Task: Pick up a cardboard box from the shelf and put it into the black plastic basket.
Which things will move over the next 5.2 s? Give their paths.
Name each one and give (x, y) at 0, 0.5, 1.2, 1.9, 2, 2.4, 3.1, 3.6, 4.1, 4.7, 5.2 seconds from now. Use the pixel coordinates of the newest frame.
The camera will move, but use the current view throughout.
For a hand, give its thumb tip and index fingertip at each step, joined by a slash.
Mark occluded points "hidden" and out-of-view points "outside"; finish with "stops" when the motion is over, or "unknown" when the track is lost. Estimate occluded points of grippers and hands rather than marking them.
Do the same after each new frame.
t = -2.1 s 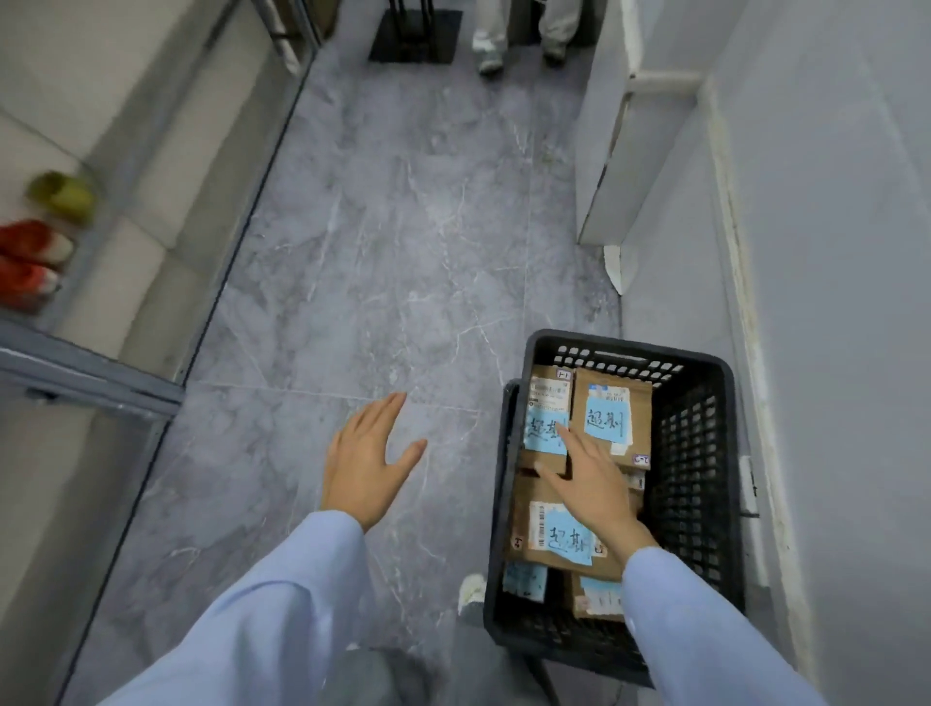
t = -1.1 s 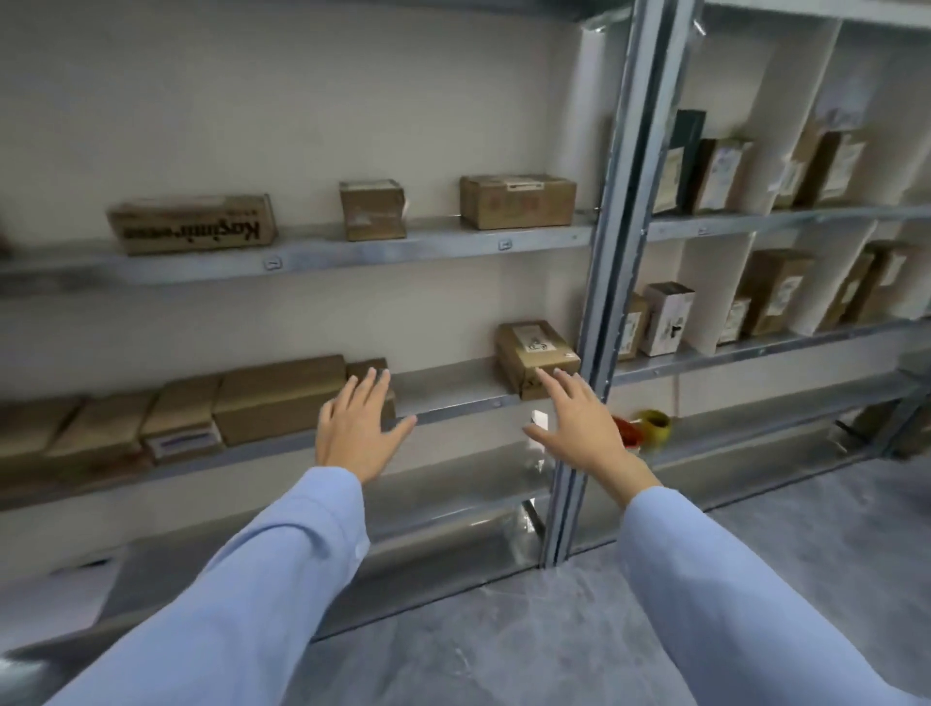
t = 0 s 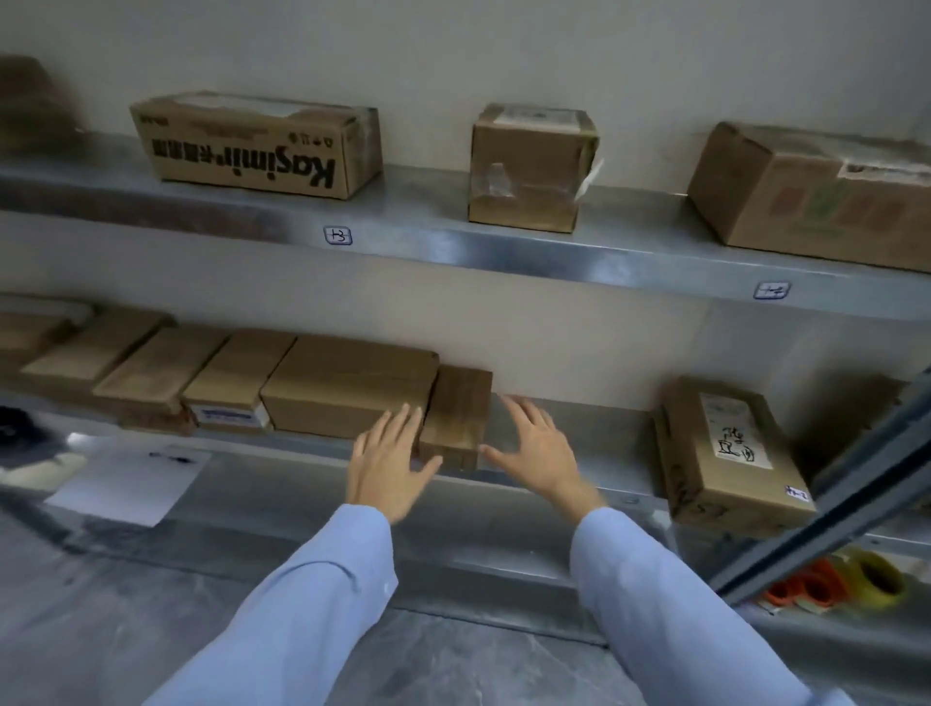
small narrow cardboard box with label marked 5082: (457, 415) (457, 415) (469, 413) (500, 377) (503, 372) (502, 371) (492, 376) (483, 398) (478, 408) (471, 426) (471, 426)
left hand: (439, 448)/(416, 400) (452, 467)/(429, 428) (475, 451)/(446, 405) (489, 413)/(471, 361) (489, 409)/(471, 357) (496, 397)/(465, 346) (483, 423)/(462, 383) (468, 441)/(456, 396) (472, 444)/(461, 406) (365, 386)/(342, 353) (300, 401)/(277, 365)
right hand: (479, 445)/(502, 390) (475, 460)/(493, 412) (478, 458)/(495, 408) (500, 425)/(535, 362) (504, 416)/(534, 362) (495, 406)/(540, 354) (500, 427)/(519, 409) (493, 441)/(505, 405) (486, 445)/(494, 417) (440, 406)/(460, 366) (389, 407)/(423, 364)

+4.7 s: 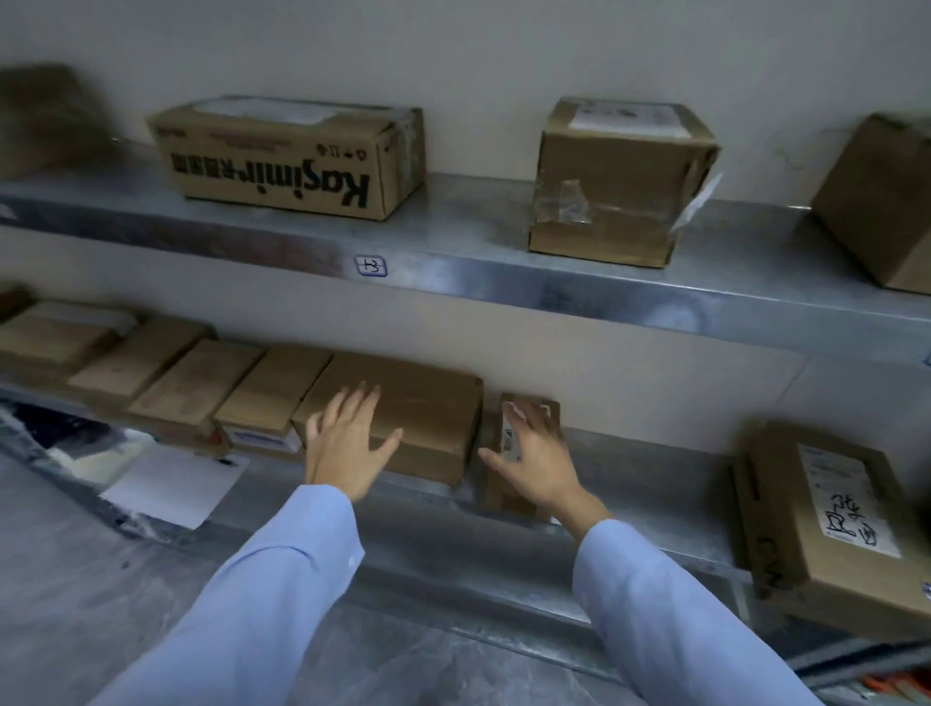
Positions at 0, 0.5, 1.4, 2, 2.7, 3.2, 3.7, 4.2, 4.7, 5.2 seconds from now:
large cardboard box with blue note and label marked 7786: (396, 416) (396, 416) (398, 413) (390, 381) (384, 371) (380, 367) (378, 354) (413, 363) (636, 552) hidden
left hand: (400, 422)/(376, 382) (331, 429)/(310, 386) (337, 426)/(332, 384) (323, 412)/(298, 347) (322, 396)/(294, 332) (319, 402)/(291, 351) (317, 397)/(292, 343) (351, 402)/(329, 345) (533, 538)/(544, 449) outside
right hand: (482, 446)/(506, 399) (426, 442)/(465, 393) (447, 453)/(480, 410) (449, 430)/(500, 369) (441, 405)/(502, 362) (442, 416)/(494, 383) (434, 419)/(484, 368) (471, 437)/(523, 385) (668, 702)/(822, 687) unknown

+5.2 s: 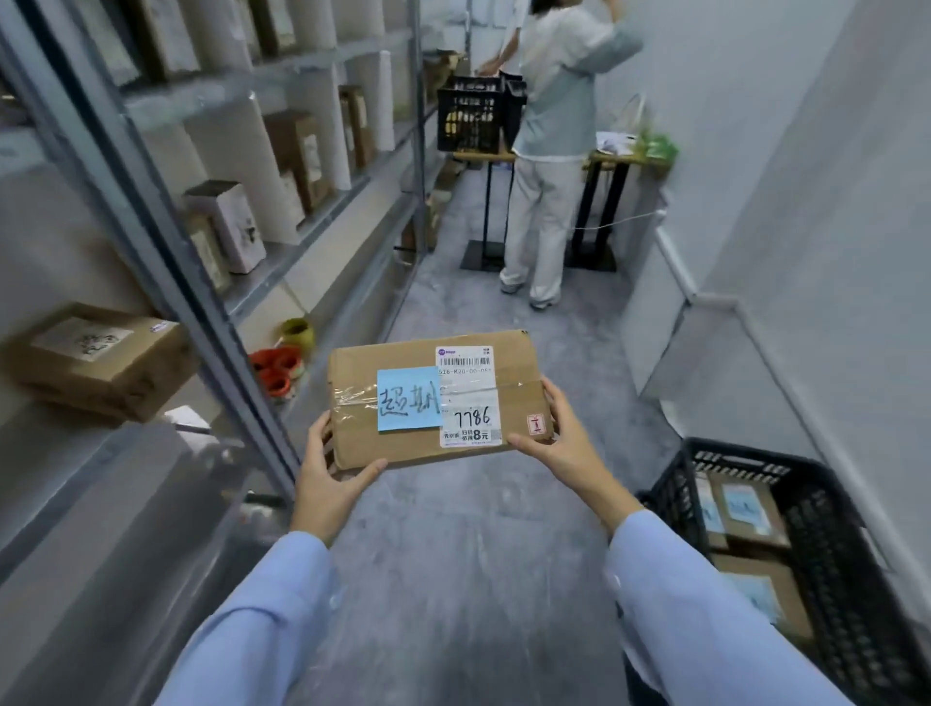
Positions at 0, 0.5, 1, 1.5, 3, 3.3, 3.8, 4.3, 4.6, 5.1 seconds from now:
large cardboard box with blue note and label marked 7786: (439, 399) (727, 433) (805, 439) (806, 453) (777, 472) (795, 469) hidden hidden hidden hidden
left hand: (385, 465)/(340, 409) (652, 470)/(621, 414) (731, 457)/(702, 415) (746, 476)/(715, 437) (735, 478)/(702, 450) (699, 450)/(667, 419) (531, 430)/(476, 396) outside unknown
right hand: (504, 441)/(534, 381) (774, 492)/(803, 455) (857, 489)/(890, 471) (859, 493)/(871, 490) (803, 491)/(811, 475) (740, 462)/(737, 437) (563, 413)/(543, 367) (191, 601)/(128, 506) outside outside

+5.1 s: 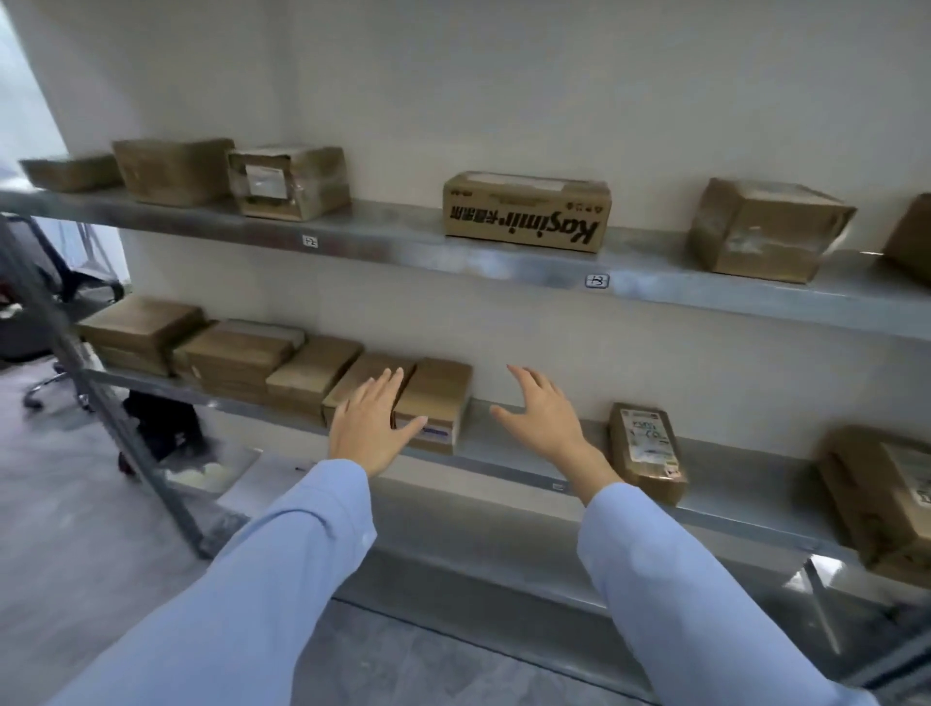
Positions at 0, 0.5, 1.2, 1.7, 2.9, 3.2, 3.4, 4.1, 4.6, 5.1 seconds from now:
small cardboard box with white and purple side label: (433, 403) (433, 403) (450, 397) (459, 387) (470, 353) (467, 354) (466, 350) (472, 377) (473, 399) (472, 402)
left hand: (423, 411)/(397, 363) (421, 411)/(400, 378) (433, 414)/(424, 374) (443, 410)/(433, 367) (448, 387)/(435, 341) (449, 385)/(430, 342) (452, 381)/(430, 332) (451, 404)/(441, 369) (453, 421)/(446, 388) (451, 418)/(446, 385)
right hand: (493, 405)/(511, 362) (452, 413)/(467, 380) (452, 427)/(480, 392) (452, 422)/(485, 387) (459, 374)/(495, 350) (462, 376)/(501, 351) (458, 375)/(505, 341) (473, 409)/(500, 383) (476, 422)/(499, 398) (480, 417)/(500, 401)

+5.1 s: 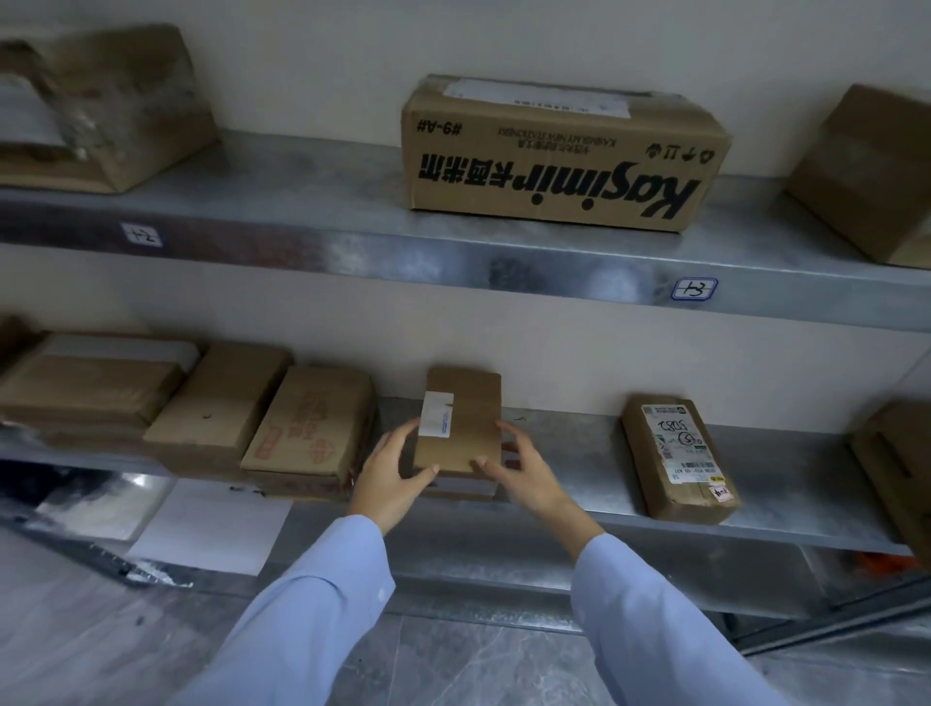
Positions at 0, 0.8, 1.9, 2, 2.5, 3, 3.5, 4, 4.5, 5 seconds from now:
cardboard box with red print and blue note: (311, 429) (311, 429) (327, 419) (326, 407) (326, 381) (315, 388) (321, 368) (329, 359) (327, 346) (362, 353)
left hand: (437, 465)/(423, 416) (298, 459)/(267, 400) (299, 465)/(284, 399) (297, 456)/(281, 389) (294, 442)/(268, 361) (284, 423)/(254, 362) (289, 404)/(251, 336) (295, 401)/(265, 350) (293, 409)/(257, 343) (320, 415)/(298, 346)
right hand: (477, 456)/(496, 422) (352, 445)/(378, 384) (317, 479)/(361, 408) (309, 465)/(363, 398) (327, 441)/(381, 361) (307, 425)/(367, 358) (304, 414)/(385, 347) (324, 412)/(380, 364) (331, 415)/(378, 354) (358, 424)/(408, 368)

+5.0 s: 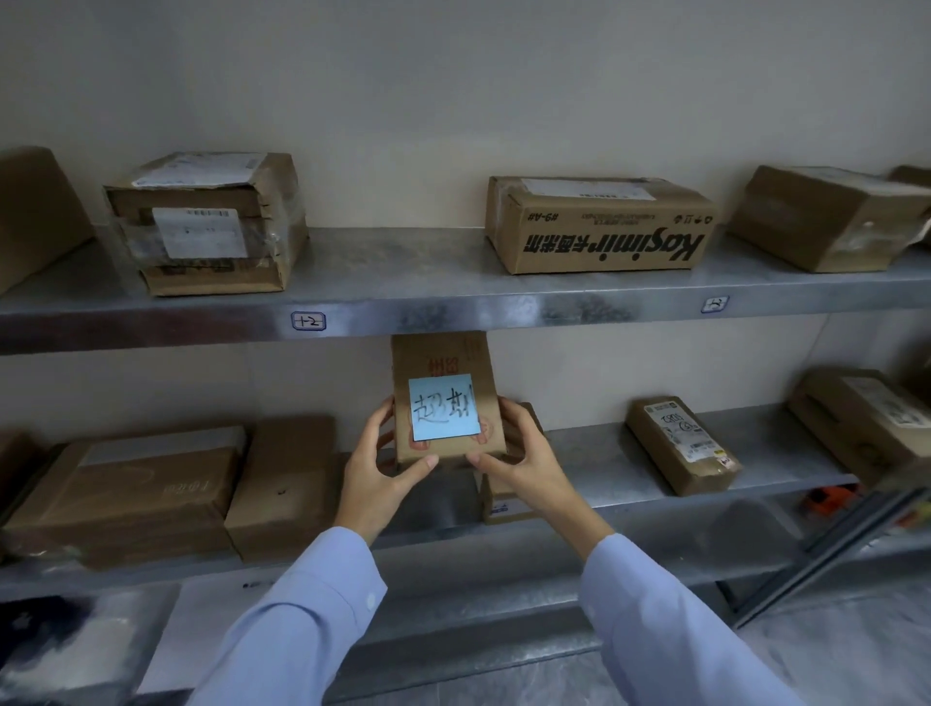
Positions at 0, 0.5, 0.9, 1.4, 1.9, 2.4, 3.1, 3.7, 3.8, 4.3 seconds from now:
cardboard box with red print and blue note: (447, 399) (710, 483) outside hidden hidden hidden hidden hidden hidden hidden
left hand: (433, 456)/(399, 401) (684, 542)/(658, 460) outside unknown
right hand: (467, 458)/(491, 404) (738, 551)/(776, 505) outside unknown

